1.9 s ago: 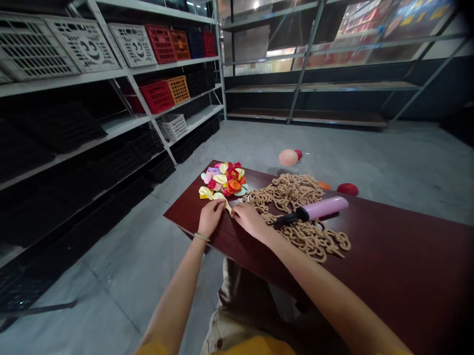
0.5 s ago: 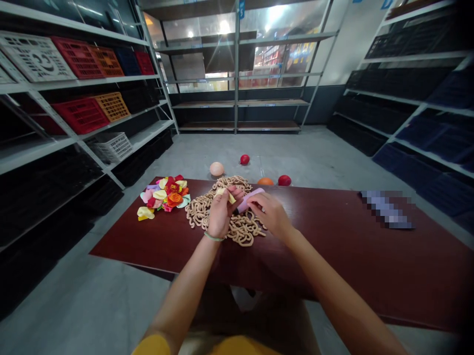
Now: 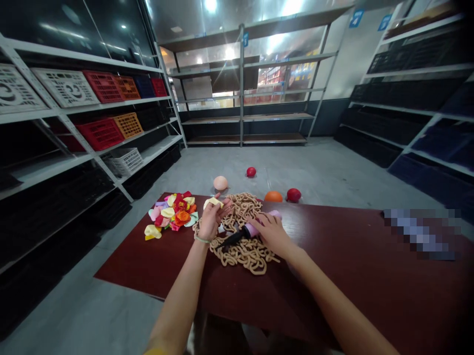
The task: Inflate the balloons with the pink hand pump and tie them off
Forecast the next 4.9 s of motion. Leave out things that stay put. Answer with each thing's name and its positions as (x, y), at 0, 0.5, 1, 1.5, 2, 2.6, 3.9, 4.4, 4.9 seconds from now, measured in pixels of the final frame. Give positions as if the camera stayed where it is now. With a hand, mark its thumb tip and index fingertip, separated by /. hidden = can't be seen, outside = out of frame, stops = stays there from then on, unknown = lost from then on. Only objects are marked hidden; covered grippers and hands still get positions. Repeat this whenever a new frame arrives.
pale yellow balloon: (213, 202) (208, 206) (204, 207) (213, 206) (197, 179) (220, 157) (196, 156) (187, 155) (209, 170)
pink hand pump: (256, 227) (259, 229) (255, 230) (251, 230) (254, 221) (258, 221) (245, 229) stops
left hand: (222, 202)/(220, 196) (211, 204)/(212, 199) (214, 204)/(212, 197) (220, 202)/(225, 201) (207, 166)/(214, 175) (234, 176)/(237, 187) (214, 171)/(218, 180) (205, 164)/(206, 170) (225, 182)/(227, 191)
right hand: (266, 233)/(248, 220) (263, 238)/(254, 218) (259, 238)/(249, 219) (254, 238)/(251, 217) (261, 234)/(260, 211) (258, 234)/(261, 212) (251, 242)/(251, 221) stops

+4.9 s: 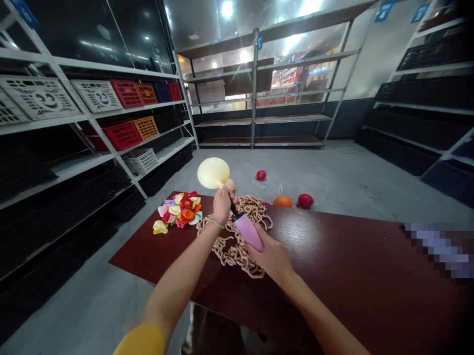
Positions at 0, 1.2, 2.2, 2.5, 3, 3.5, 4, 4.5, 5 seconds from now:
pale yellow balloon: (213, 173) (202, 164) (218, 171) (185, 159) (224, 174) (203, 163) (182, 153) (213, 177) (194, 165)
left hand: (228, 184)/(230, 193) (221, 176)/(225, 185) (229, 184)/(231, 192) (211, 165)/(212, 173) (225, 180)/(228, 190) unknown

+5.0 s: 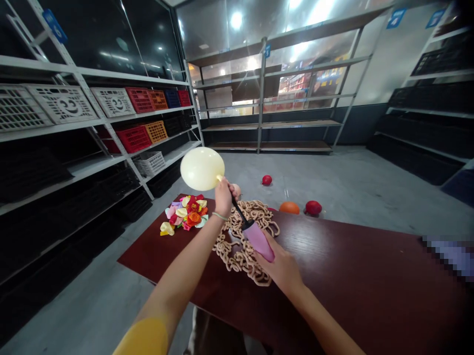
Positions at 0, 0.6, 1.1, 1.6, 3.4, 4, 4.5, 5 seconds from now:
pale yellow balloon: (202, 169) (189, 165) (214, 187) (201, 175) (208, 186) (187, 163) (214, 164) (209, 181)
left hand: (225, 175)/(228, 185) (210, 174)/(212, 180) (233, 191)/(236, 201) (229, 185)/(231, 195) (232, 189)/(234, 198) (218, 174)/(221, 183) (224, 178)/(226, 186) (235, 192)/(239, 201)

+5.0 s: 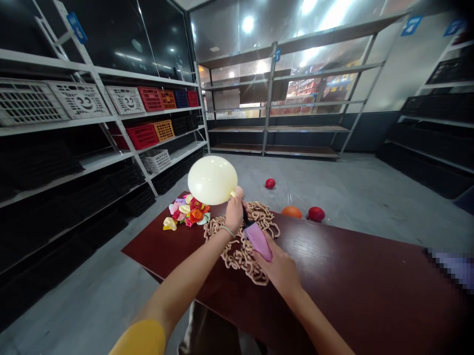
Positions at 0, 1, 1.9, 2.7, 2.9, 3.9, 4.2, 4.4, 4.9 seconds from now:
pale yellow balloon: (213, 179) (223, 186) (223, 179) (220, 181) (206, 166) (206, 165) (218, 162) (214, 170) (197, 180)
pink hand pump: (257, 239) (254, 238) (255, 238) (254, 237) (255, 238) (258, 236) (258, 236) (259, 234) (266, 230)
left hand: (237, 192)/(241, 200) (231, 188)/(234, 195) (232, 184)/(235, 191) (231, 183)/(234, 190) (225, 177)/(228, 183) (236, 179)/(239, 189) (238, 191)/(242, 202) (232, 188)/(237, 196) (212, 180)/(217, 187)
right hand: (258, 251)/(262, 230) (257, 252)/(258, 229) (256, 251)/(259, 229) (257, 251)/(259, 229) (257, 251)/(259, 229) (260, 250)/(263, 227) (261, 251)/(264, 228) (262, 249)/(265, 227) (276, 241)/(275, 224)

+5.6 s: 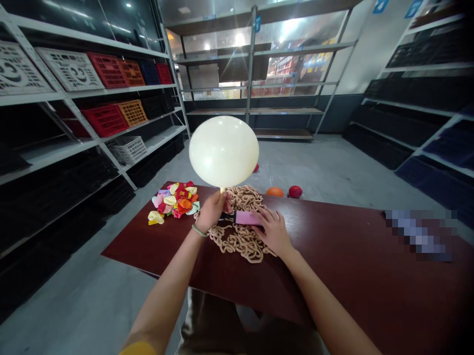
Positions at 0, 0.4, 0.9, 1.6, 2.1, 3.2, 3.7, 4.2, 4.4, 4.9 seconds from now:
pale yellow balloon: (224, 151) (248, 174) (284, 175) (280, 174) (238, 180) (271, 198) (298, 235) (274, 233) (272, 230) (261, 206)
pink hand pump: (246, 218) (255, 232) stops
short piece of beige rope: hidden hidden hidden hidden hidden (289, 212) (241, 147) (244, 184) (245, 184) (248, 177)
left hand: (228, 194)/(230, 201) (237, 204)/(237, 211) (256, 212)/(252, 221) (242, 207)/(241, 212) (228, 207)/(227, 210) (238, 205)/(237, 204) (247, 206)/(247, 208) (239, 196)/(240, 198) (241, 194)/(239, 197) (238, 179)/(236, 183)
right hand: (256, 225)/(252, 212) (256, 210)/(239, 194) (263, 202)/(247, 193) (262, 211)/(243, 200) (272, 253)/(273, 253) (302, 187)/(296, 187) (252, 115)/(247, 118) (253, 175)/(252, 181) (257, 177)/(254, 181) (269, 179)/(263, 181)

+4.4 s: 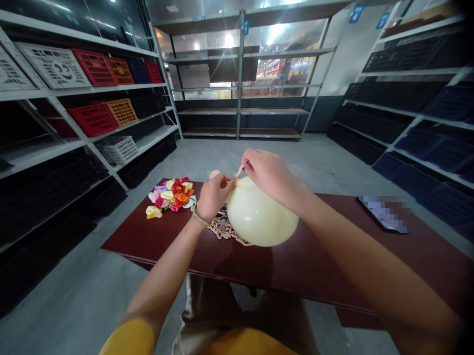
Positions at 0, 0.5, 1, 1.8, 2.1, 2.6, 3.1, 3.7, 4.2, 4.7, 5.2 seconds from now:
pale yellow balloon: (262, 211) (252, 191) (239, 137) (264, 181) (260, 182) (261, 193) (259, 197) (289, 247) (282, 224) (269, 222) (268, 222)
short piece of beige rope: (238, 173) (241, 166) (240, 168) (261, 171) (269, 172) (268, 185) (259, 195) (255, 195) (250, 193) (243, 197) (249, 201)
left hand: (235, 182)/(233, 185) (232, 168)/(230, 173) (232, 159)/(230, 163) (243, 175)/(241, 180) (247, 179)/(246, 179) (253, 201)/(259, 197) (257, 210)/(253, 219) (258, 213)/(252, 227) (243, 195)/(243, 211) (241, 195)/(243, 211) (246, 200)/(245, 210)
right hand: (248, 165)/(245, 169) (258, 165)/(253, 167) (255, 174)/(256, 174) (282, 164)/(279, 163) (291, 166)/(288, 166) (283, 173)/(278, 172) (264, 181)/(260, 184) (247, 180)/(247, 180) (257, 181)/(255, 182) (248, 198)/(248, 207) (256, 197)/(258, 207)

